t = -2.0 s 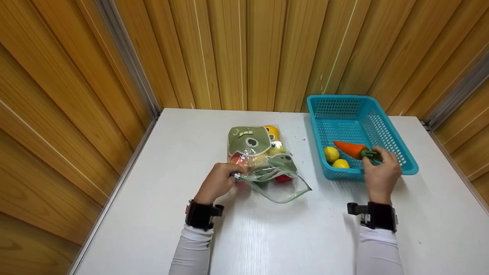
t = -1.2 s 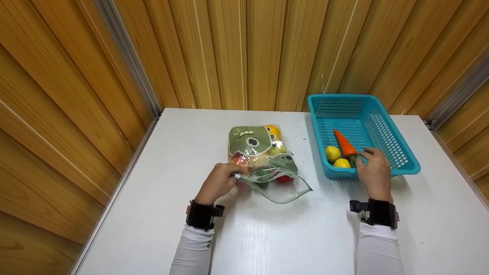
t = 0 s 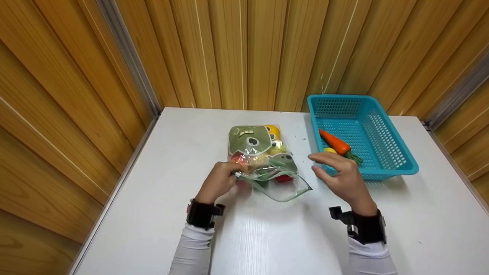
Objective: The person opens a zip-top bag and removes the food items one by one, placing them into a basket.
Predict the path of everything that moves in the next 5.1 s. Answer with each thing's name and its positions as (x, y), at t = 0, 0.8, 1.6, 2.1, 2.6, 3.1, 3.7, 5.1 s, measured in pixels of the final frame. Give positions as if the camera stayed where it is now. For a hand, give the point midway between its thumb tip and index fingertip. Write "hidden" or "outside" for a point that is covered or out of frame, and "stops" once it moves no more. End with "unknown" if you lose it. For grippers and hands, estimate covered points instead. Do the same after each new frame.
dark green avocado: (261, 179) (261, 179) (264, 181) (267, 183) (272, 185) (276, 187) (282, 185) (338, 153)
right hand: (315, 166) (273, 181) (262, 180) (268, 182) (274, 186) (280, 191) (286, 186) (346, 153)

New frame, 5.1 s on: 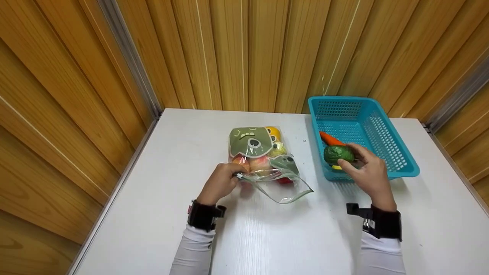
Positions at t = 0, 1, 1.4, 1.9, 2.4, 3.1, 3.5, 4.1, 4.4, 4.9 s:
dark green avocado: (338, 155) (352, 157) (354, 158) (356, 161) stops
right hand: (347, 155) (359, 156) (362, 157) (356, 153) (322, 164) (291, 195) (283, 201) (280, 181) (282, 177) (284, 174)

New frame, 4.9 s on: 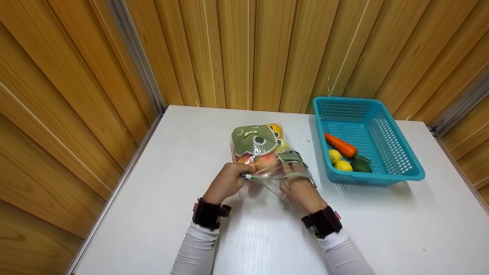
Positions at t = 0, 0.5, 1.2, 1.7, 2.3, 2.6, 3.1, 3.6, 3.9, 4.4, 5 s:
red bell pepper: hidden (284, 170) (283, 172) (281, 176) (280, 180) (281, 182) (283, 187) (291, 191) (299, 193) (305, 192) (315, 190)
right hand: (287, 174) (285, 173) (287, 175) (283, 178) (284, 181) (283, 183) (289, 190) (293, 190) (301, 192) (309, 189) (319, 187)

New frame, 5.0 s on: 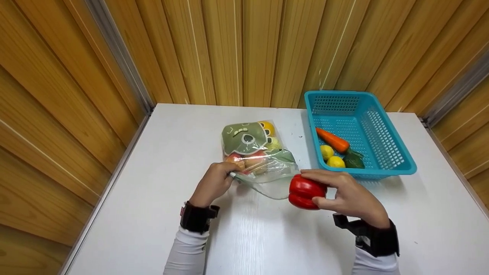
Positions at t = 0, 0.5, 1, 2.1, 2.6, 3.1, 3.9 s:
red bell pepper: (307, 192) (324, 172) (336, 144) (335, 126) (343, 130) (349, 119) (344, 123)
right hand: (311, 188) (331, 170) (344, 143) (340, 124) (349, 128) (349, 125) (320, 136)

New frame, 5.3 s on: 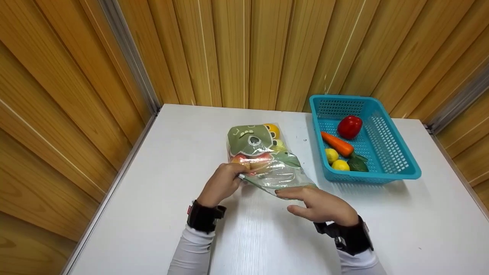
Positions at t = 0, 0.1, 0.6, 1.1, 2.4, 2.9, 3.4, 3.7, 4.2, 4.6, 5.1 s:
red and yellow mango: hidden hidden hidden hidden hidden hidden (266, 183) (270, 187) (276, 189) (284, 192) (291, 192)
right hand: (286, 204) (287, 203) (288, 196) (270, 189) (261, 185) unknown

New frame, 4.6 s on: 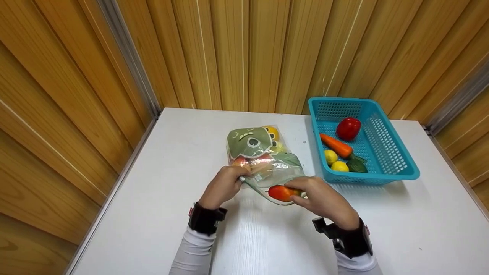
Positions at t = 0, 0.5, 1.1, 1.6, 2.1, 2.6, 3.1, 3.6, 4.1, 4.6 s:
red and yellow mango: (284, 193) (291, 193) (307, 180) (332, 161) (343, 154) (346, 152) (344, 148) (337, 143) (330, 143) (330, 144)
right hand: (289, 194) (297, 194) (315, 181) (342, 165) (352, 158) (354, 155) (351, 151) (344, 145) (341, 145) (336, 138)

